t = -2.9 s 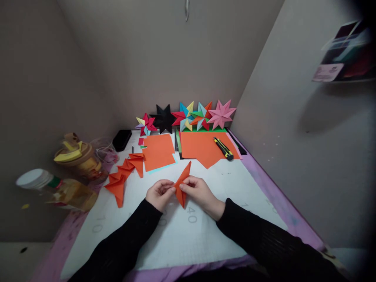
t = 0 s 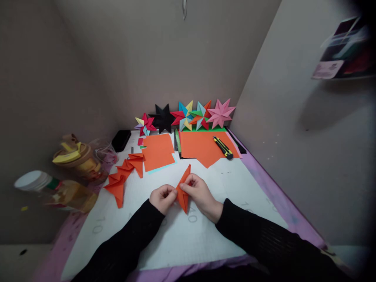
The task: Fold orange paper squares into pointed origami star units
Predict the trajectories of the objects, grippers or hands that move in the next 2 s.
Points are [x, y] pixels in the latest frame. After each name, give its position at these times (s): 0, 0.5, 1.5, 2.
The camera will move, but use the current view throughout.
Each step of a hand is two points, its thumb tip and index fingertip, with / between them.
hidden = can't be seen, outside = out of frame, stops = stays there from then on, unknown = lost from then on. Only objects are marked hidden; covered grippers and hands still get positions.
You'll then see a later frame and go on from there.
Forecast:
folded orange paper unit: [183, 190] [178, 186] [176, 183] [174, 178]
left hand: [178, 190]/[177, 195] [173, 185]/[173, 191] [173, 185]/[168, 194] [168, 181]/[165, 191]
right hand: [182, 184]/[188, 185] [178, 189]/[181, 175] [181, 186]/[183, 191] [176, 192]/[182, 196]

